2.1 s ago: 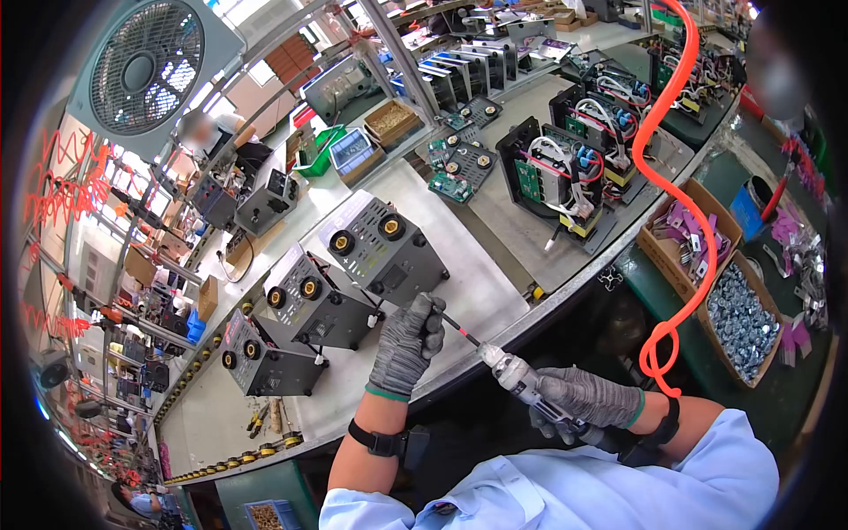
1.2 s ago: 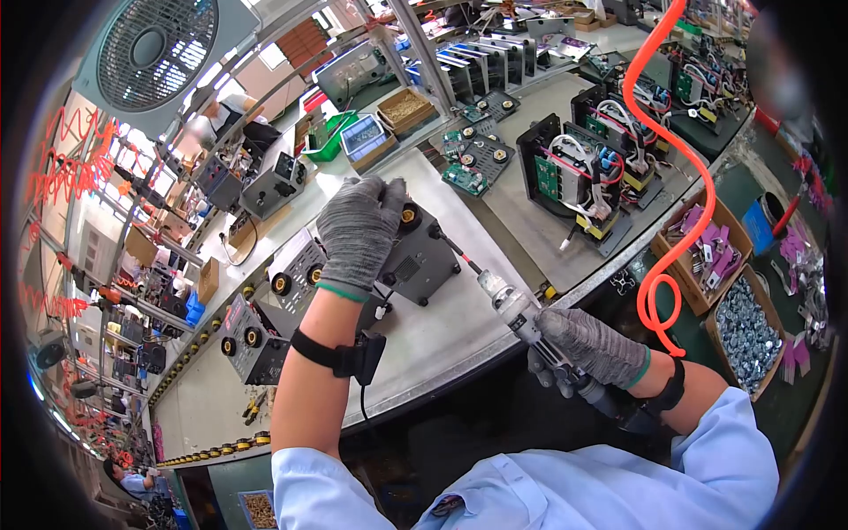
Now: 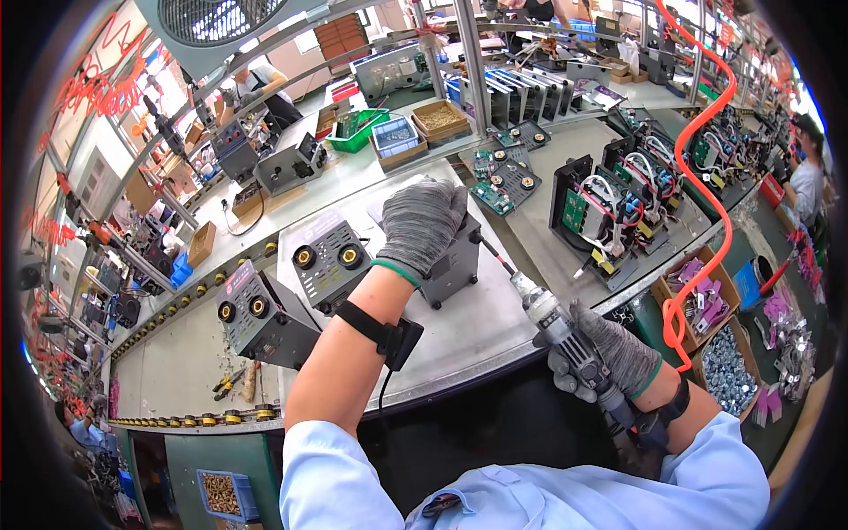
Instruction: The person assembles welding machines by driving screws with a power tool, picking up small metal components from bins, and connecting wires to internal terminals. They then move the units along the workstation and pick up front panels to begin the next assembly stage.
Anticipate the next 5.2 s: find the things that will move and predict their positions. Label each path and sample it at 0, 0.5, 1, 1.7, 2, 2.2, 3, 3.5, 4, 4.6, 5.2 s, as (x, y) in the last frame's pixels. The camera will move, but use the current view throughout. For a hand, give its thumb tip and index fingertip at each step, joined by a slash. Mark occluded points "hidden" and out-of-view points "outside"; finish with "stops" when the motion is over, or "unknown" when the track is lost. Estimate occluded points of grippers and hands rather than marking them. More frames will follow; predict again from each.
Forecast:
pneumatic screwdriver with orange hose: (570, 344) (562, 345) (540, 360) (547, 327) (581, 334) (605, 378) (569, 327) (561, 313) (567, 316) (568, 328) (541, 282)
dark grey welding machine: (444, 252) (444, 252) (444, 252) (444, 252) (444, 252) (444, 252) (444, 252) (444, 252) (428, 239) (449, 251) (441, 243)
dark grey welding machine: (330, 261) (330, 261) (330, 261) (330, 261) (330, 261) (330, 261) (346, 273) (335, 272) (326, 270) stops
dark grey welding machine: (265, 318) (265, 318) (265, 318) (265, 318) (265, 315) (267, 326) (279, 330) stops
left hand: (465, 194)/(447, 206) (450, 212)/(442, 207) (216, 516)/(211, 510) (177, 364)/(177, 359) (246, 258)/(238, 279) (250, 292)/(239, 302) (329, 236)/(315, 228) (341, 272)/(316, 245) (420, 190)/(399, 197) (494, 221)/(472, 225) (381, 261)/(380, 263)
right hand: (585, 301)/(546, 345) (582, 293)/(540, 334) (560, 341)/(527, 356) (561, 313)/(540, 314) (582, 368)/(581, 335) (617, 400)/(607, 365) (570, 352)/(558, 331) (562, 314)/(550, 318) (566, 325)/(554, 328) (570, 325)/(556, 329) (542, 249)/(525, 249)

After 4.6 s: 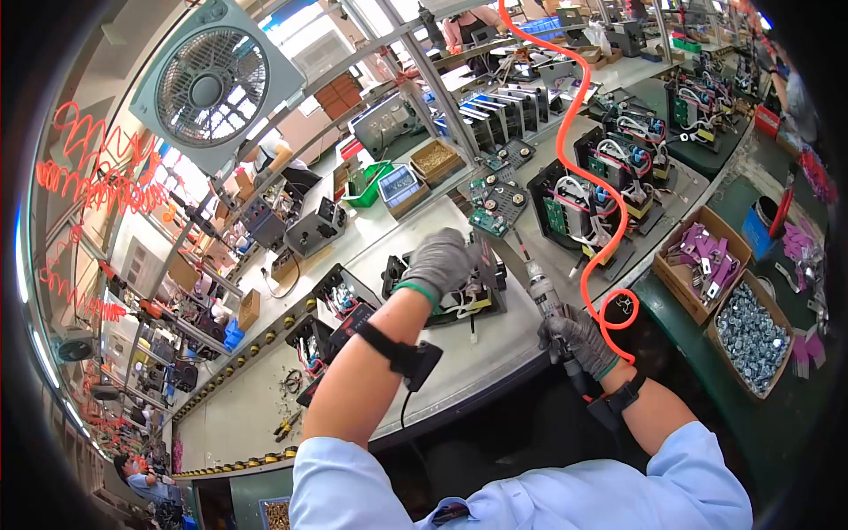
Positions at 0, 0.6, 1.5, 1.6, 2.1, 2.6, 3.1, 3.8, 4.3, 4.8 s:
pneumatic screwdriver with orange hose: (556, 325) (537, 288) (563, 300) (567, 295) (571, 284) (563, 293) (565, 297) (568, 293) (561, 286) (570, 294)
left hand: (471, 246)/(457, 253) (389, 298)/(390, 300) (285, 518)/(281, 514) (268, 514)/(269, 511) (245, 523)/(253, 524) outside outside outside outside outside
right hand: (554, 322)/(549, 328) (530, 258)/(517, 261) (564, 289)/(549, 285) (570, 286)/(553, 283) (573, 279)/(558, 281) (565, 287)/(549, 282) (563, 286)/(546, 282) (566, 282)/(549, 284) stops

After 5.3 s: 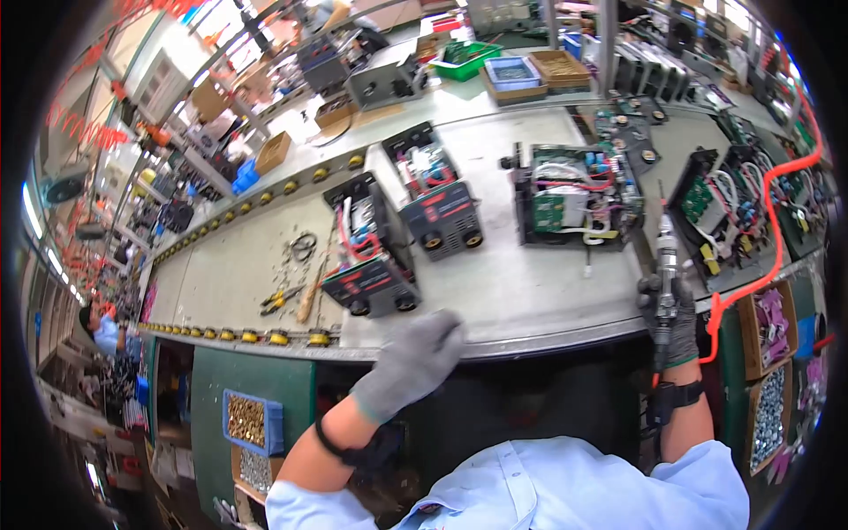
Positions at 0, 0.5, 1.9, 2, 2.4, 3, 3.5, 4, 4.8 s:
pneumatic screwdriver with orange hose: (665, 285) (671, 288) (558, 401) (556, 399) (565, 394) (560, 391) (581, 390) (587, 398) (595, 395)
brass bolt: hidden hidden (481, 291) (483, 294) (492, 295) (494, 288) (526, 278) (536, 291) (550, 283)
left hand: (453, 338)/(447, 334) (487, 277)/(485, 267) (470, 283)/(480, 301) (474, 285)/(482, 302) (485, 284)/(489, 295) (481, 268)/(500, 281) (484, 293)/(471, 285) (474, 284)/(472, 271) (454, 280)/(445, 271)
right hand: (682, 276)/(659, 266) (687, 281)/(657, 265) (556, 426)/(548, 398) (554, 424)/(547, 394) (568, 420)/(551, 394) (565, 414)/(548, 391) (582, 411)/(568, 392) (588, 419)/(576, 401) (596, 417)/(581, 392)

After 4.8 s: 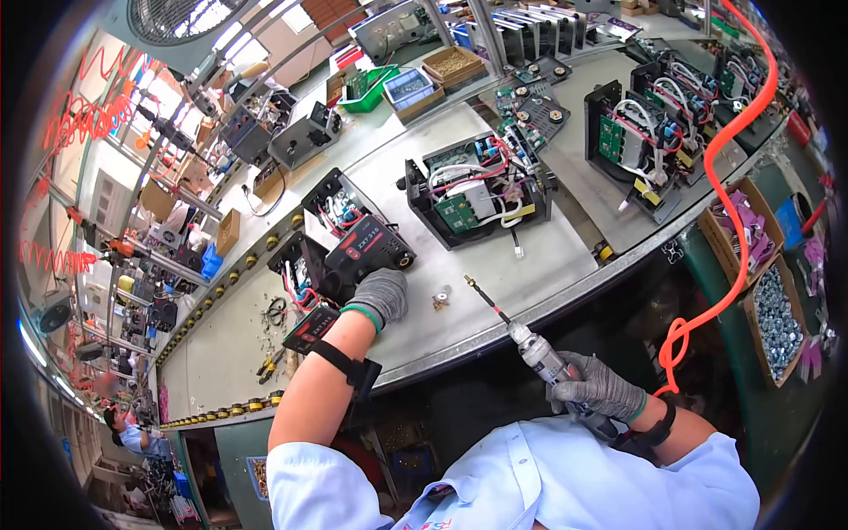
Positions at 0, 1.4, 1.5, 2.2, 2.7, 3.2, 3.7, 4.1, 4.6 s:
pneumatic screwdriver with orange hose: (553, 371) (549, 328) (545, 322) (525, 314) (508, 331) (505, 330) (510, 331) (554, 350) (610, 312)
dark grey welding machine: (474, 189) (474, 189) (474, 189) (493, 192) (495, 193) (497, 192) (497, 193) (488, 193) (469, 171)
brass bolt: (470, 281) (498, 218) (496, 217) hidden hidden hidden hidden hidden hidden
left hand: (399, 303)/(390, 298) (454, 168)/(431, 147) (479, 155)/(449, 124) (542, 158)/(495, 148) (537, 159)/(494, 151) (536, 161)/(496, 151) (535, 159)/(482, 141) (460, 152)/(419, 133) (400, 179)/(394, 176)
right hand: (556, 393)/(542, 371) (547, 340)/(537, 329) (542, 334)/(534, 324) (515, 332)/(518, 322) (536, 307)/(488, 316) (526, 298)/(484, 309) (529, 292)/(487, 308) (573, 326)/(534, 339) (622, 320)/(594, 313)

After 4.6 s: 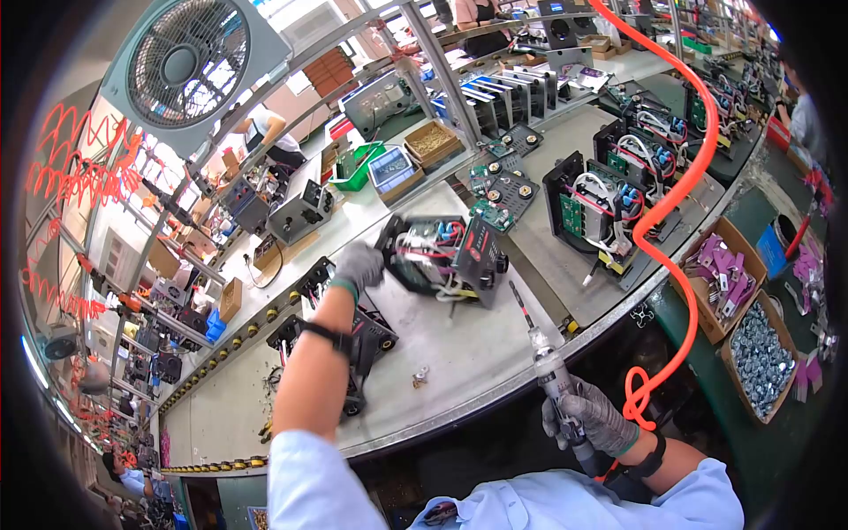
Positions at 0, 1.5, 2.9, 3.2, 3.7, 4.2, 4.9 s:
pneumatic screwdriver with orange hose: (559, 392) (413, 316) (504, 417) (510, 436) (476, 445) (489, 446) (497, 437)
dark grey welding machine: (347, 305) (345, 321) (357, 319) stops
brass bolt: (417, 382) (417, 382) hidden hidden (397, 380) (406, 385) (422, 357)
left hand: (379, 267)/(374, 264) (304, 315)/(304, 313) (414, 385)/(404, 378) (411, 389)/(404, 379) (385, 376)/(398, 379) (406, 376)/(411, 385) (417, 353)/(409, 349)
right hand: (565, 402)/(547, 391) (405, 313)/(400, 307) (507, 441)/(498, 414) (510, 460)/(505, 435) (480, 471)/(476, 450) (497, 469)/(491, 454) (501, 459)/(498, 440)

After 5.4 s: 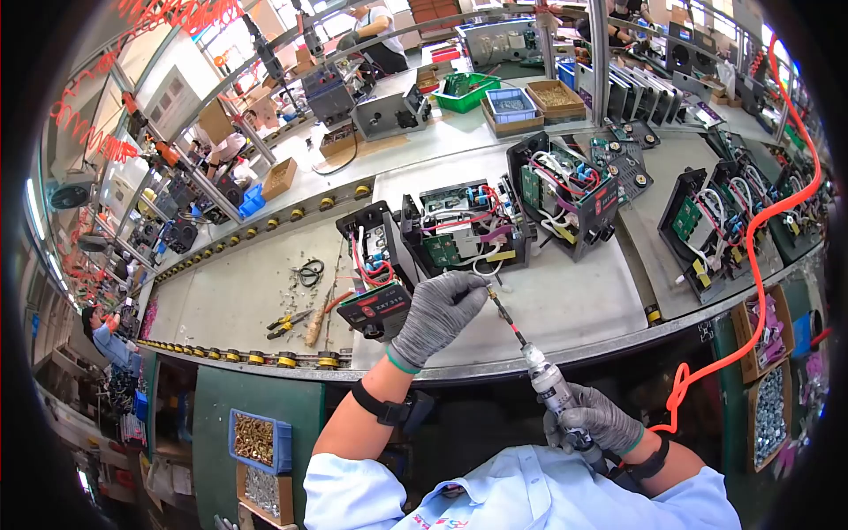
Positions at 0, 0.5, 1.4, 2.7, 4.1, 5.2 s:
pneumatic screwdriver with orange hose: (556, 397) (519, 358) (504, 349) (470, 357) (475, 359) (487, 329)
dark grey welding machine: (465, 229) (465, 229) (474, 230) (473, 233) (447, 219) (447, 219)
dark grey welding machine: (376, 270) (376, 270) (376, 270) (376, 270) (383, 285) (394, 273)
left hand: (484, 289)/(486, 282) (479, 205)/(456, 159) (490, 224)/(476, 180) (521, 202)/(477, 187) (414, 244)/(393, 234) (387, 341)/(389, 329)
right hand: (567, 417)/(547, 402) (517, 368)/(512, 360) (498, 358)/(497, 352) (481, 336)/(458, 343) (486, 329)/(463, 342) (494, 332)/(473, 324)

